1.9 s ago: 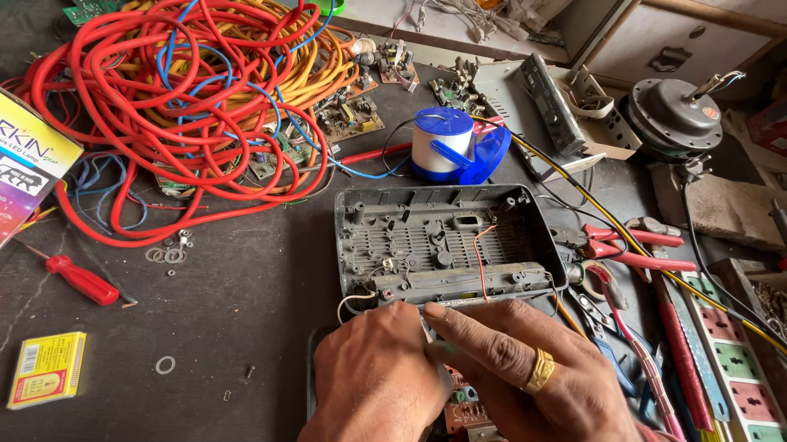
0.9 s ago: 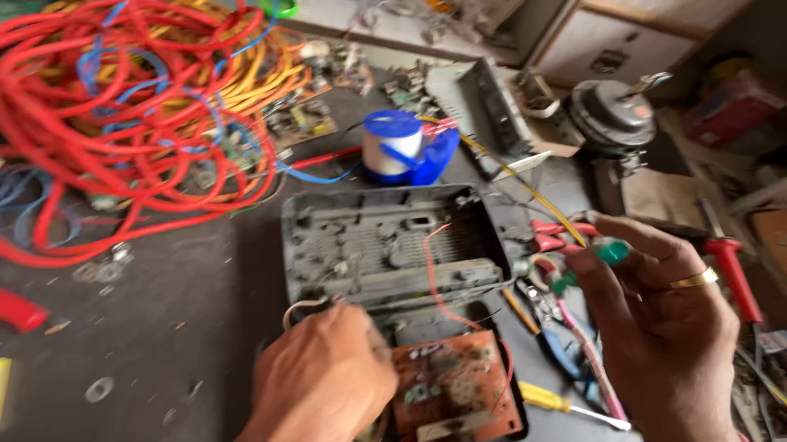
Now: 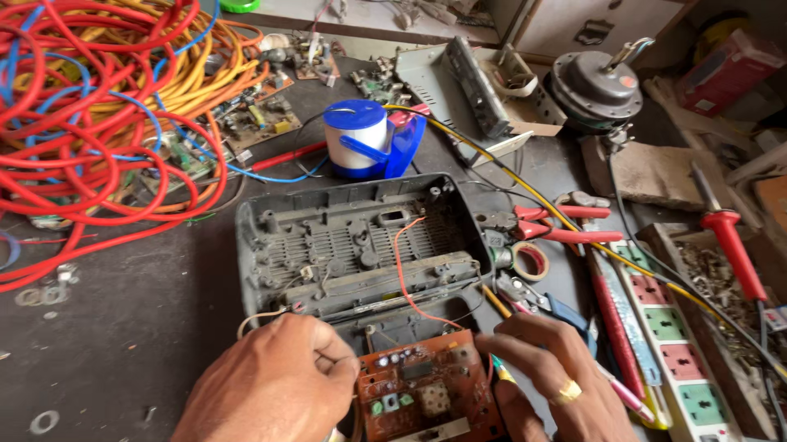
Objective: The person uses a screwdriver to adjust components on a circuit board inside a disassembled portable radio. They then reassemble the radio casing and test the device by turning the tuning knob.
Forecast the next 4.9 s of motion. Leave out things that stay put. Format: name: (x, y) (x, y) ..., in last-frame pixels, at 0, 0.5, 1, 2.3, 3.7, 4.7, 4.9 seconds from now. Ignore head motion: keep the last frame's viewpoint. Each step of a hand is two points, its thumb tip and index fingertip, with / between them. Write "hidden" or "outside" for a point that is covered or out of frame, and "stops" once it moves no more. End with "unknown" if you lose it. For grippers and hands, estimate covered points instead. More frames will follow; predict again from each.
black radio front half with speaker and circuit board: (371, 393) (371, 396) (372, 395) (372, 391) (374, 366) stops
left hand: (343, 369)/(332, 372) (343, 367)/(329, 350) (355, 383)/(344, 355) (356, 385)/(351, 362) (352, 382)/(341, 366) (347, 375)/(344, 378) (347, 373)/(346, 377)
right hand: (503, 381)/(475, 339) (519, 385)/(501, 334) (523, 377)/(508, 323) (497, 379)/(500, 364) (509, 304)/(487, 299) (522, 299)/(489, 306) (520, 298)/(490, 306)

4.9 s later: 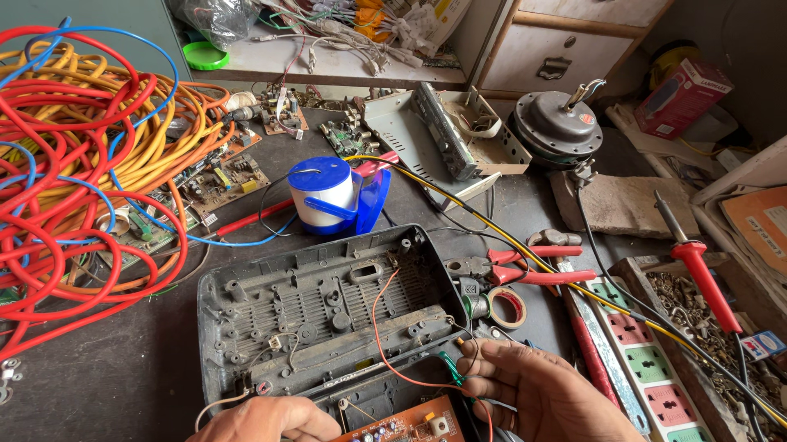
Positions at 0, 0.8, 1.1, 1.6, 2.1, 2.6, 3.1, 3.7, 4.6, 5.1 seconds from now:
black radio front half with speaker and circuit board: (357, 425) (359, 424) (361, 423) (363, 425) (357, 436) outside outside outside outside outside
left hand: (330, 439)/(330, 441) outside/(330, 441) (338, 437)/(329, 431) outside/(324, 427) outside/(329, 438) outside/(322, 434) outside/(323, 434) outside/(326, 434) outside outside
right hand: (504, 342)/(475, 351) (480, 352)/(470, 361) (499, 331)/(482, 327) (461, 344)/(458, 307) (495, 429)/(494, 433) outside outside (475, 434)/(464, 398) (464, 435)/(446, 403) (463, 434)/(444, 406)

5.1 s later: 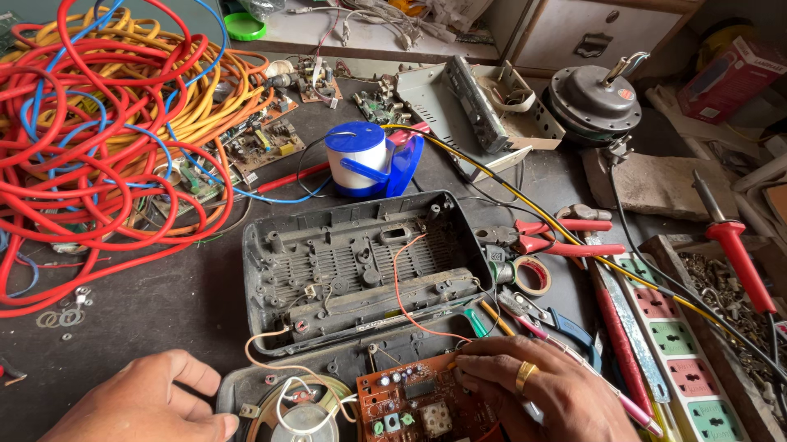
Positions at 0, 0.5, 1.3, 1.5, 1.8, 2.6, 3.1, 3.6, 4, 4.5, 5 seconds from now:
right hand: (481, 391)/(464, 365) (477, 392)/(456, 360) (497, 373)/(482, 339) (485, 389)/(466, 359) (473, 400)/(456, 360) (477, 394)/(461, 350) (486, 398)/(454, 364) (478, 405)/(453, 358) (478, 406)/(454, 362) (472, 401)/(457, 342) (485, 388)/(466, 357)

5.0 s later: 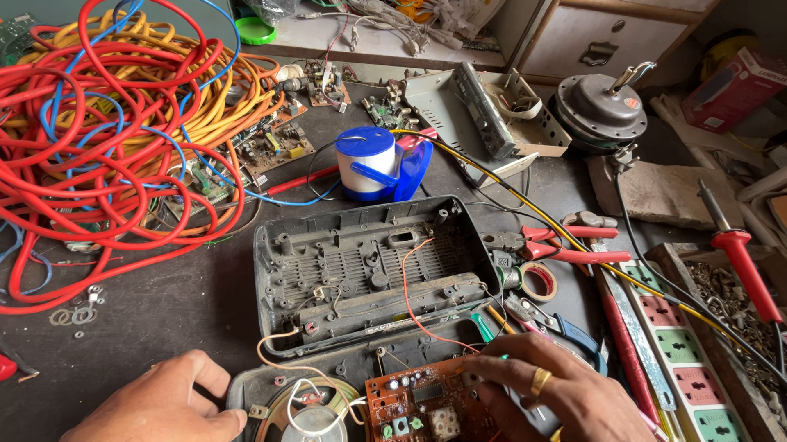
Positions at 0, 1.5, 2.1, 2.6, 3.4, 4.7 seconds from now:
black radio front half with speaker and circuit board: (369, 406) (367, 408) (368, 408) (367, 408) (366, 408) (415, 419)
left hand: (235, 419)/(216, 401) (234, 420)/(214, 399) (233, 420)/(215, 398) (233, 421)/(213, 398) (234, 420)/(214, 397) (261, 433)/(254, 418)
right hand: (490, 393)/(471, 362) (484, 431)/(461, 366) (473, 408)/(456, 370) (492, 438)/(471, 355) (506, 410)/(482, 378) (550, 409)/(522, 360)

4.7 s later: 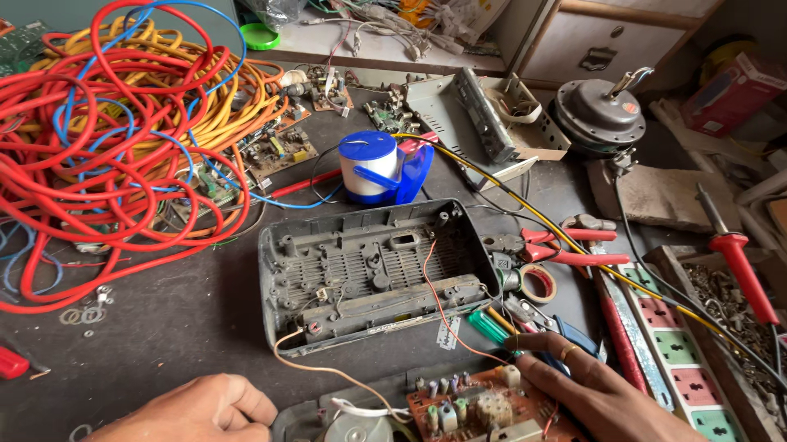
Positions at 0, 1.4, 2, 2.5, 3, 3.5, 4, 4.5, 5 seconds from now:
black radio front half with speaker and circuit board: (416, 420) (385, 374) (381, 375) (381, 374) (400, 390) (456, 402) (469, 401) (456, 390) (409, 395)
left hand: (264, 433)/(257, 418) (300, 409)/(285, 406) (296, 414)/(269, 421) (293, 426)/(288, 417) outside (405, 371)/(421, 300) (483, 423)/(470, 334) (460, 427)/(448, 333) (468, 400)/(451, 305)
right hand: (550, 410)/(522, 361) (517, 338)/(521, 337) (489, 352)/(503, 311) (488, 349)/(509, 312) (502, 382)/(548, 298) (506, 397)/(549, 323) (507, 409)/(548, 331) (496, 396)/(537, 315) (495, 385)/(533, 286)

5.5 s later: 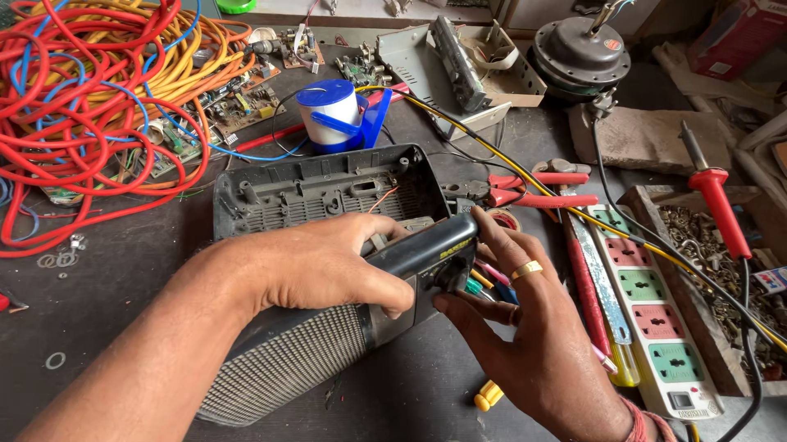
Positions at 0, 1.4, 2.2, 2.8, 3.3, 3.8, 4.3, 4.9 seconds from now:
left hand: (396, 308)/(409, 258) (394, 287)/(392, 283) (391, 288)/(394, 283) (397, 288)/(392, 282) stops
right hand: (445, 314)/(474, 210) (440, 319)/(449, 294) (436, 291)/(459, 264) (434, 288)/(455, 272) (432, 284)/(458, 262) (430, 288)/(453, 260) (429, 285)/(451, 263) (431, 278)/(453, 278)

